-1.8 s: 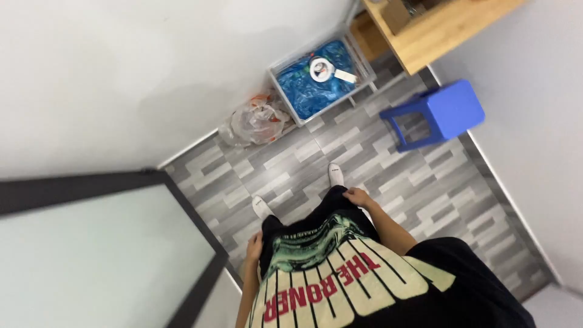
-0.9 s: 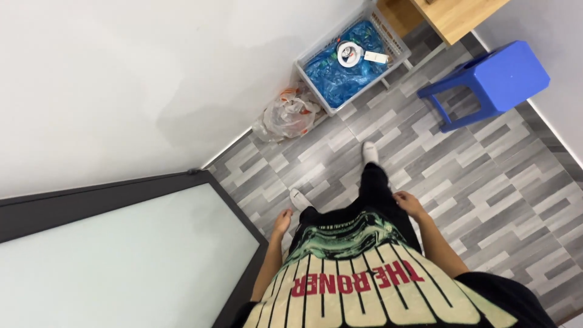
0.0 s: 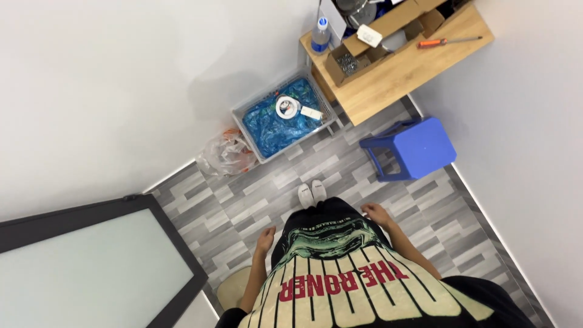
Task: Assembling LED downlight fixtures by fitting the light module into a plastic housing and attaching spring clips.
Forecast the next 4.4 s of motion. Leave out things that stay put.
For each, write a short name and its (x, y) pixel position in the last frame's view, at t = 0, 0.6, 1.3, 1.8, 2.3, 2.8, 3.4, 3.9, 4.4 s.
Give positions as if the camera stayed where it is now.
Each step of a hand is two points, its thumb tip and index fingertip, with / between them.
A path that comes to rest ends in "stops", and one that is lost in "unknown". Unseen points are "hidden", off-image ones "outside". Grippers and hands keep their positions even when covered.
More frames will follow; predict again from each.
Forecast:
left hand: (277, 219)/(275, 223) (283, 202)/(281, 205) (272, 151)/(246, 127) (368, 188)/(363, 167) (317, 193)/(308, 195) (379, 161)/(359, 165) (386, 127)/(366, 138) (423, 117)/(413, 112) (389, 130)/(387, 127)
right hand: (360, 206)/(360, 206) (361, 191)/(360, 192) (394, 125)/(379, 124) (364, 166)/(351, 175) (457, 219)/(458, 226) (444, 129)/(440, 130) (434, 102)/(438, 100) (443, 92)/(444, 84) (420, 80)/(420, 72)

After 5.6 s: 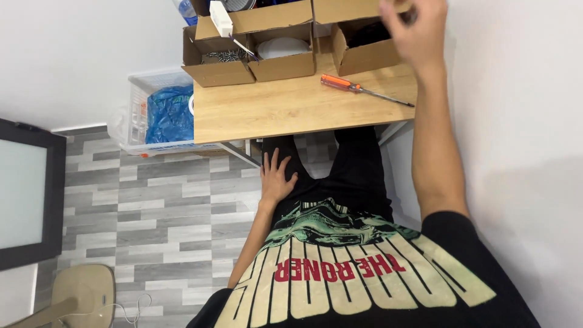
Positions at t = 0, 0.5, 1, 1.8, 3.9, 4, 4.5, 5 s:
orange-handled screwdriver: (357, 88) (357, 88) (357, 88) (357, 88) (359, 77) (357, 78) stops
white plastic housing ring: hidden hidden (428, 8) (305, 107) (305, 99) stops
frosted diffuser disc: (282, 47) (282, 47) (282, 47) (282, 47) hidden (299, 53) (300, 95) (303, 96)
left hand: (296, 174)/(290, 156) (301, 167)/(295, 150) (308, 163)/(308, 148) (309, 129)/(309, 120) unknown

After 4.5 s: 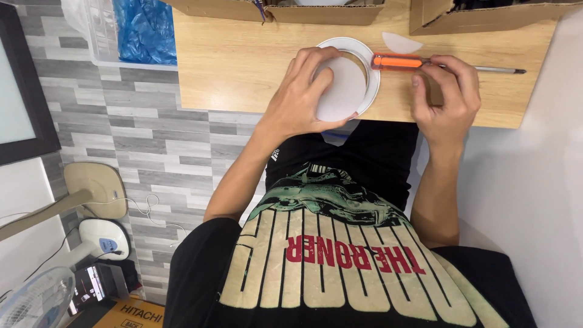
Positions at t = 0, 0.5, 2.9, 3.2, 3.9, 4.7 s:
grey LED module with spring clips: hidden hidden hidden hidden (281, 166) (326, 104)
right hand: (419, 73)/(423, 68) (420, 72)/(423, 67) (415, 67)/(421, 67) (421, 70)/(425, 65) (298, 205)/(301, 183) (359, 125)/(369, 85)

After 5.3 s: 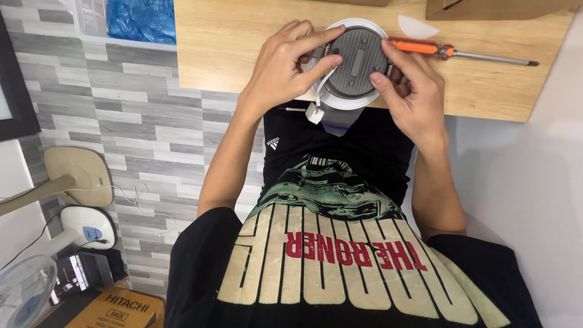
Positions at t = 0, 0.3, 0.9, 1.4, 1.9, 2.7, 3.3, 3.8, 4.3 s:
white plastic housing ring: (351, 64) (351, 63) (347, 68) (347, 68) (351, 65) (391, 105) (375, 111) (383, 109) (341, 108)
grey LED module with spring clips: (354, 62) (355, 61) (351, 65) (352, 68) (353, 66) (376, 102) (362, 110) (366, 111) (341, 100)
left hand: (340, 60)/(343, 29) (340, 65)/(344, 31) (335, 68)/(338, 39) (367, 98)/(377, 46) (369, 98)/(381, 41) (387, 137)/(402, 78) (361, 128)/(374, 80) (376, 157)/(367, 64) (320, 133)/(330, 92)
right hand: (374, 74)/(385, 44) (371, 75)/(383, 45) (364, 77)/(378, 50) (362, 78)/(376, 55) (392, 70)/(402, 49) (372, 166)/(425, 65) (370, 147)/(384, 60) (393, 155)/(398, 45) (378, 102)/(375, 64)

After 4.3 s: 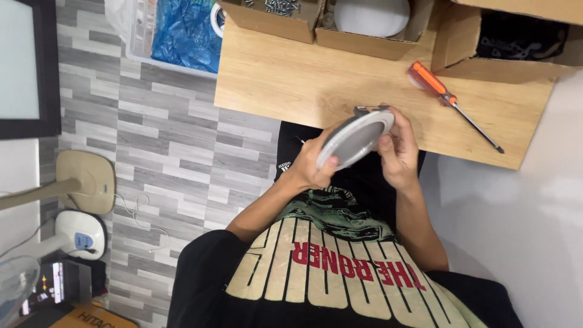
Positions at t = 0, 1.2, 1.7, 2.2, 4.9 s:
white plastic housing ring: (356, 140) hidden hidden hidden (192, 18)
frosted diffuser disc: (357, 143) hidden hidden hidden (192, 18)
grey LED module with spring clips: (357, 133) hidden hidden (187, 6) (197, 21)
grey LED module with spring clips: hidden outside outside outside (301, 99)
right hand: (391, 138)/(389, 107) (349, 115)/(357, 99) (351, 112)/(358, 104) (343, 114)/(353, 105) outside

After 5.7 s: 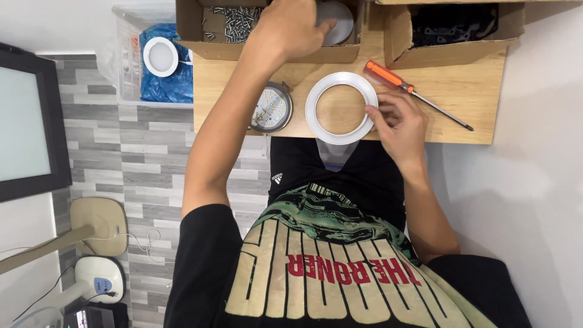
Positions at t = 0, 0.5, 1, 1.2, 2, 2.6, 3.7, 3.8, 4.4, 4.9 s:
frosted diffuser disc: (330, 23) (329, 26) (347, 93) (349, 107) (347, 101) (344, 102) hidden hidden hidden hidden
grey LED module with spring clips: (269, 108) (269, 108) (269, 108) (269, 108) (269, 108) (269, 106) (353, 111) (353, 107) (348, 104) (347, 105)
left hand: (332, 25)/(307, 17) (339, 40)/(316, 24) (358, 128)/(354, 78) (353, 138)/(354, 100) (363, 126)/(352, 106) (294, 124)/(263, 89) (334, 125)/(328, 95) (332, 118)/(330, 93) (333, 124)/(330, 94) (334, 122)/(329, 96)
right hand: (367, 108)/(376, 99) (371, 106)/(377, 102) (382, 105)/(380, 102) (391, 104)/(385, 102) (390, 103)/(383, 102) (380, 106)/(377, 105) (368, 106)/(371, 101) (365, 103)/(377, 83) (354, 110)/(366, 84) (351, 109)/(364, 86)

